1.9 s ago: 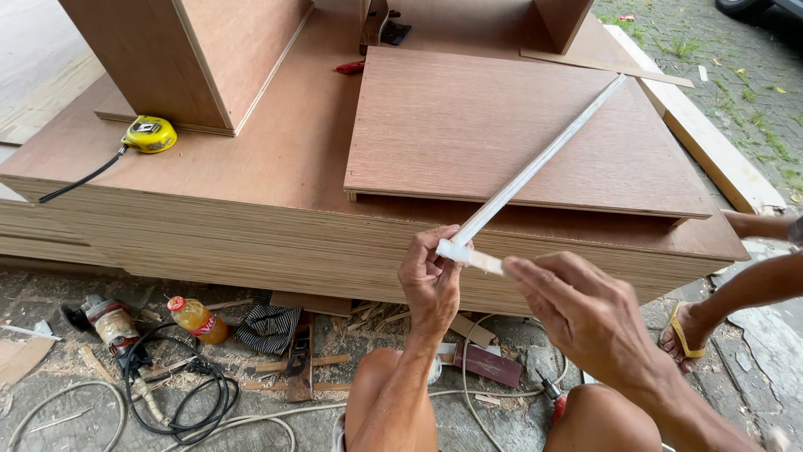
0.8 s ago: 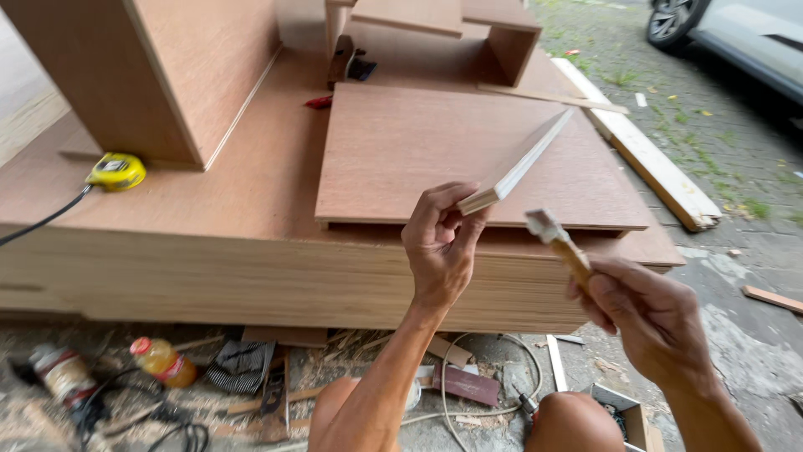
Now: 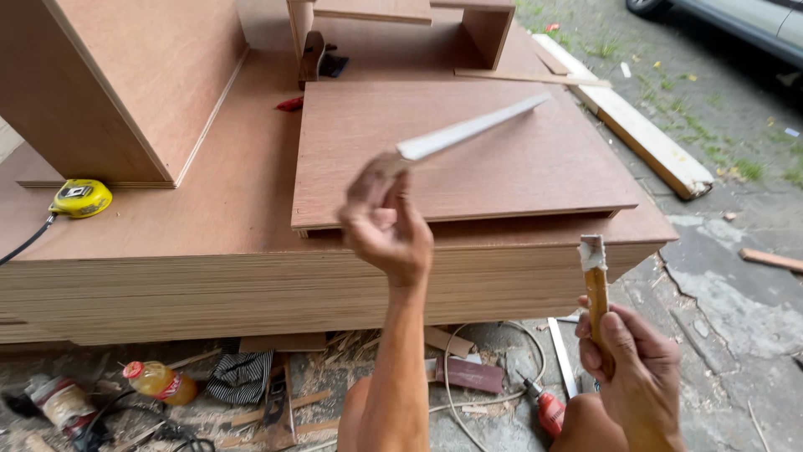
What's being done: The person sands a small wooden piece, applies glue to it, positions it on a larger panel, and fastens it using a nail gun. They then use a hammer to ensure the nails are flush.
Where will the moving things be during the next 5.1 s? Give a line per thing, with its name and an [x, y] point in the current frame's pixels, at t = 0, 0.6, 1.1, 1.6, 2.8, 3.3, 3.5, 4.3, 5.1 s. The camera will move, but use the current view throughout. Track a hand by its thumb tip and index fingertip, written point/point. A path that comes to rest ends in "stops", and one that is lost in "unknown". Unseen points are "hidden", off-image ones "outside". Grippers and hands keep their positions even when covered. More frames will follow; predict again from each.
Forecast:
narrow plywood strip: [470, 132] [446, 138] [439, 142] [228, 189] [189, 206] stops
wooden glue spreader stick: [596, 291] [542, 294] [551, 295] [532, 305] [633, 338] [756, 305] outside outside outside
plywood panel with side rails: [445, 157] [445, 157] [445, 157] [445, 157] [468, 148] [498, 138] [546, 124] [552, 121] [567, 127]
left hand: [401, 174]/[373, 182] [331, 209]/[322, 211] [321, 213]/[312, 213] [99, 328]/[79, 339] [445, 213]/[473, 183] [419, 165]/[479, 140] [421, 126]/[477, 108] [432, 136]/[472, 116] [447, 140]/[478, 118]
right hand: [609, 320]/[585, 301] [556, 318]/[537, 308] [560, 320]/[529, 313] [542, 326]/[520, 321] [644, 361]/[610, 341] [778, 337]/[753, 316] outside outside outside

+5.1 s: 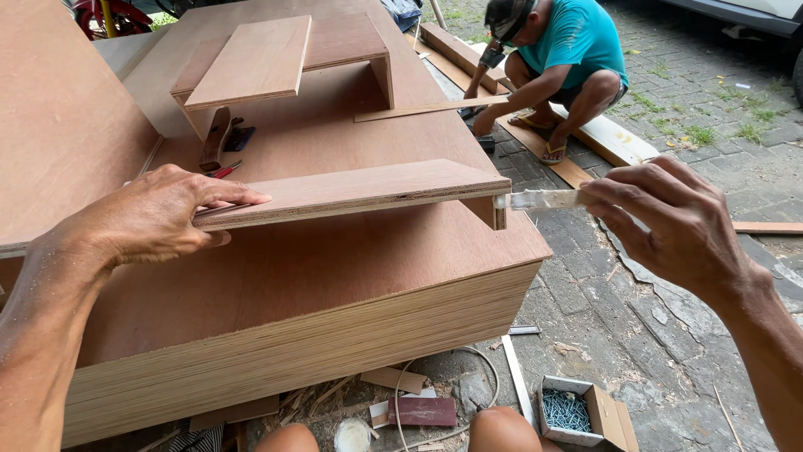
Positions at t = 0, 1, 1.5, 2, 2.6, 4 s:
wooden glue spreader stick: [550, 200] [551, 207] [546, 213] [532, 243] [295, 285] [24, 256]
plywood panel with side rails: [351, 192] [357, 190] [356, 193] [331, 199] [300, 169] [291, 166]
left hand: [222, 235]/[265, 203] [231, 238]/[270, 204] [232, 240]/[269, 204] [232, 244]/[269, 204] [302, 136]/[293, 110] [363, 149]/[367, 149]
right hand: [588, 209]/[581, 191] [577, 217]/[562, 198] [581, 224]/[567, 206] [567, 254]/[555, 234] [310, 295]/[308, 294] [55, 254]/[48, 250]

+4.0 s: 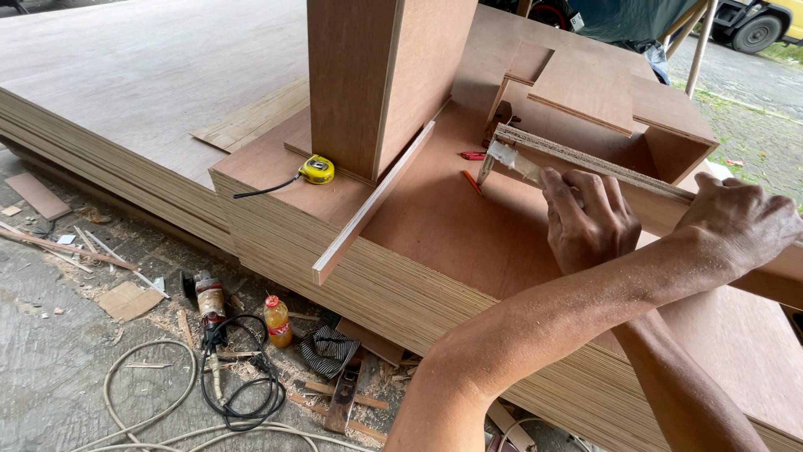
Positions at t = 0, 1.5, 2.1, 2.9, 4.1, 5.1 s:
wooden glue spreader stick: [521, 164] [515, 176] [522, 165] [512, 394] [482, 440] [416, 374]
plywood panel with side rails: [646, 201] [642, 201] [645, 198] [665, 247] [650, 290] [650, 290]
small cup of white glue: [471, 442] [471, 442] [471, 442] [471, 442] [471, 442] [417, 399]
left hand: [764, 236]/[766, 237] [762, 223]/[773, 230] [756, 218]/[775, 229] [665, 310]/[665, 286] outside/[422, 438] [428, 418]/[403, 389]
right hand: [542, 177]/[546, 172] [536, 189]/[535, 183] [549, 179]/[548, 175] [554, 410]/[551, 411] [503, 443]/[498, 439] outside

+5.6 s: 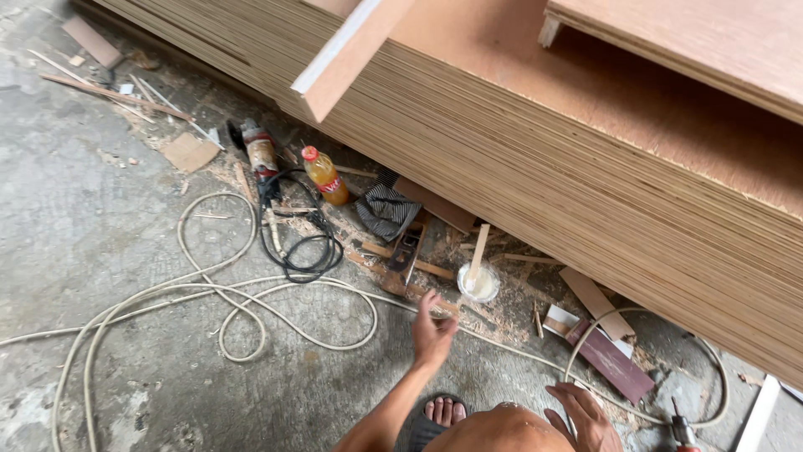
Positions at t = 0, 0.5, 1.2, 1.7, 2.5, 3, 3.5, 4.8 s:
narrow plywood strip: [349, 53] [387, 2] [313, 57] [738, 431] outside outside outside outside
left hand: [458, 315]/[433, 287] [354, 138]/[306, 86] [49, 270]/[93, 216] [329, 297]/[327, 245] outside [475, 396]/[509, 399] [501, 153]/[483, 112] [530, 53]/[510, 40]
right hand: [548, 413]/[547, 389] [545, 413]/[541, 387] [608, 419]/[604, 382] outside outside outside outside outside

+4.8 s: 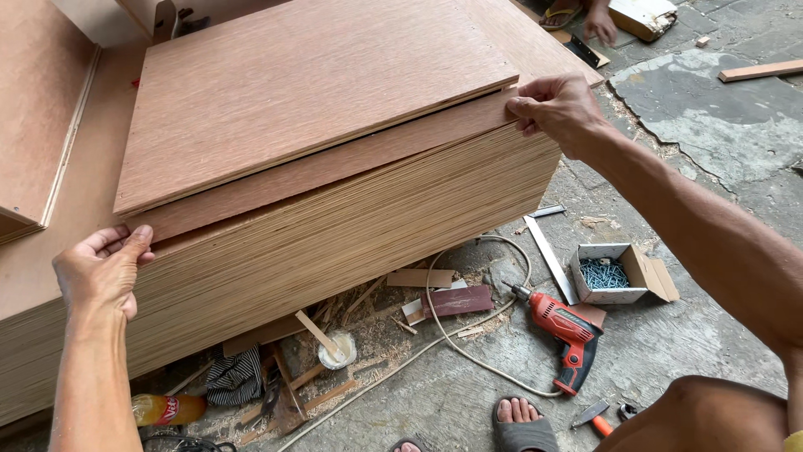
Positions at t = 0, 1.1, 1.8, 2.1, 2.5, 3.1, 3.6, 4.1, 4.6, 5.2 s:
narrow plywood strip: [326, 166] [326, 157] [329, 162] [322, 160] [312, 170] [312, 171] [309, 172] [327, 162] [376, 126] [450, 90]
left hand: [151, 225]/[137, 228] [150, 219]/[126, 215] [154, 223]/[128, 213] [153, 222]/[113, 205] [140, 225]/[107, 210] [137, 222]/[105, 210] [129, 220]/[92, 213] unknown
right hand: [508, 104]/[508, 106] [507, 90]/[509, 84] [506, 92]/[512, 86] [507, 95]/[518, 107] [502, 108]/[513, 97] [503, 110]/[509, 105] [501, 111]/[508, 105] [503, 108]/[508, 96] [494, 112]/[515, 83] [511, 99]/[521, 80]

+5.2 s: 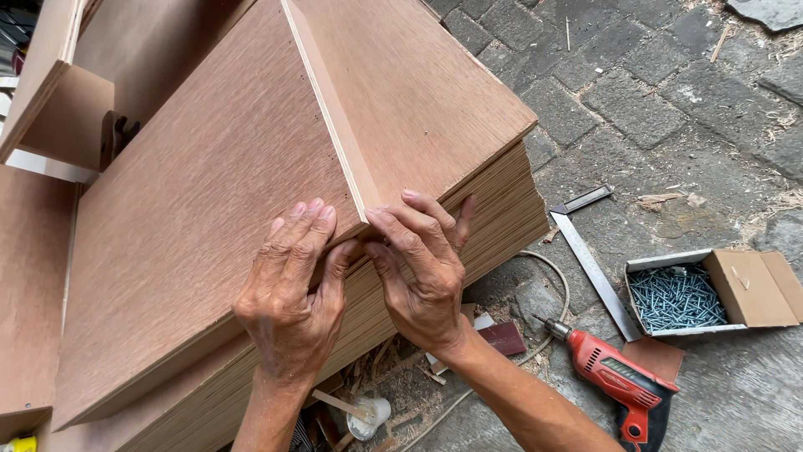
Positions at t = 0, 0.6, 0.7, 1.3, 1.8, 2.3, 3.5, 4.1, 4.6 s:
narrow plywood strip: [213, 342] [206, 344] [203, 345] [199, 346] [203, 346] [199, 342] [212, 355] [207, 348] [179, 367]
yellow nail gun: outside outside outside outside outside outside outside outside [704, 423]
left hand: [346, 241]/[332, 213] [352, 235]/[329, 210] [354, 233]/[329, 210] [347, 231]/[329, 211] [346, 229]/[331, 207] [345, 230]/[331, 207] [367, 216]/[334, 204] [365, 212]/[329, 202] [362, 230]/[323, 213]
right hand: [371, 240]/[370, 217] [370, 242]/[373, 214] [369, 244]/[372, 216] [361, 254]/[367, 216] [358, 257]/[367, 209] [367, 262]/[385, 212] [680, 380]/[697, 357] outside [729, 435]/[747, 370]

